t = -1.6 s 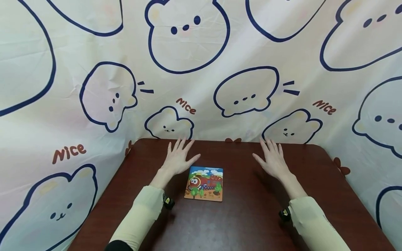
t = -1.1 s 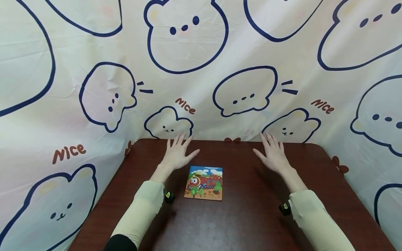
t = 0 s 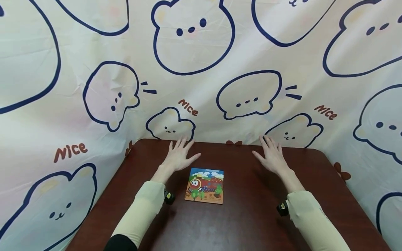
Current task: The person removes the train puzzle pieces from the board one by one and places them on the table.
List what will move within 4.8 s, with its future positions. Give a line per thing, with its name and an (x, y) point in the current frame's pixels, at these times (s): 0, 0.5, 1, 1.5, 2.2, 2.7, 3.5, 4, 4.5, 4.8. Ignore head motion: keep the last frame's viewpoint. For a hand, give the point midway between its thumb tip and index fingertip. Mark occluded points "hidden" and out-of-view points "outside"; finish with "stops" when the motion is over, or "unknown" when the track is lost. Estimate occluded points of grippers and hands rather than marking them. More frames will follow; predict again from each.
left hand: (193, 147) (196, 167) (196, 180) (197, 183) unknown
right hand: (253, 144) (242, 154) (225, 167) (215, 176) stops

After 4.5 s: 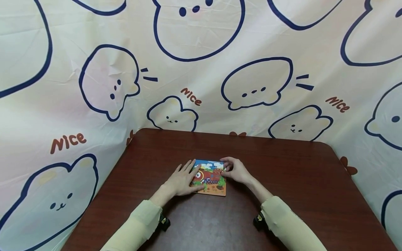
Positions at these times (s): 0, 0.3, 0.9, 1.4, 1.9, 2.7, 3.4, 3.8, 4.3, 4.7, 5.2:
puzzle piece with white cloud and red patch: (219, 168) (219, 168) (219, 168) (222, 167) (239, 167) (254, 167) (257, 168) stops
right hand: (216, 168) (216, 168) (217, 167) (221, 165) (237, 165) (252, 165) (256, 169) (257, 168) (254, 163) (233, 160) (213, 163)

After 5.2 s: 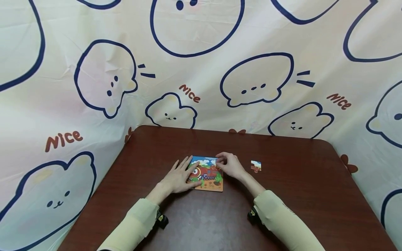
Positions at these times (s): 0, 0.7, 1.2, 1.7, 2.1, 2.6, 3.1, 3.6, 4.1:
puzzle piece with blue sky and side tabs: (207, 162) (207, 162) (207, 162) (206, 162) (205, 161) (205, 161) (212, 158) (227, 157) (238, 158)
right hand: (212, 160) (209, 161) (206, 163) (205, 163) (203, 162) (202, 162) (211, 159) (226, 157) (236, 158)

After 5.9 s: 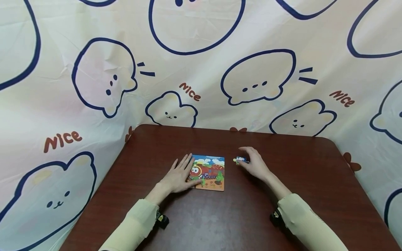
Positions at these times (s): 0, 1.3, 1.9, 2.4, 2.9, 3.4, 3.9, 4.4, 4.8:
right hand: (234, 155) (195, 161) stops

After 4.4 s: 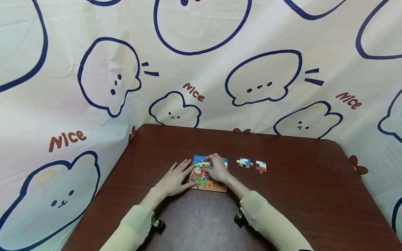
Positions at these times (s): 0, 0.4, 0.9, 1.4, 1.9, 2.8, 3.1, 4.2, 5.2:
corner puzzle piece with sky and greenery: (200, 162) (201, 163) (201, 163) (201, 163) (200, 163) (210, 158) (221, 157) (230, 160) (232, 162)
right hand: (198, 165) (198, 165) (198, 166) (199, 164) (197, 162) (207, 158) (218, 157) (229, 161) (229, 160)

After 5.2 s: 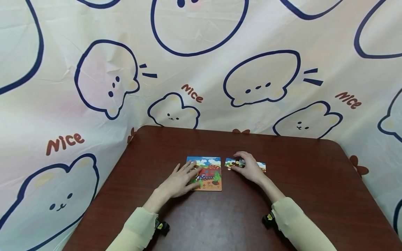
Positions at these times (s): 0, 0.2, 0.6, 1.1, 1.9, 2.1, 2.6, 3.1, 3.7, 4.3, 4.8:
red and green puzzle piece: (214, 174) (214, 174) (214, 174) (214, 174) (214, 174) (215, 173) (215, 172) (215, 172) (214, 171) (213, 171) (224, 170)
right hand: (229, 161) (225, 165) (214, 170) (208, 171) (208, 171) (208, 172) (209, 171) (209, 173) (209, 169) (210, 170) (223, 169)

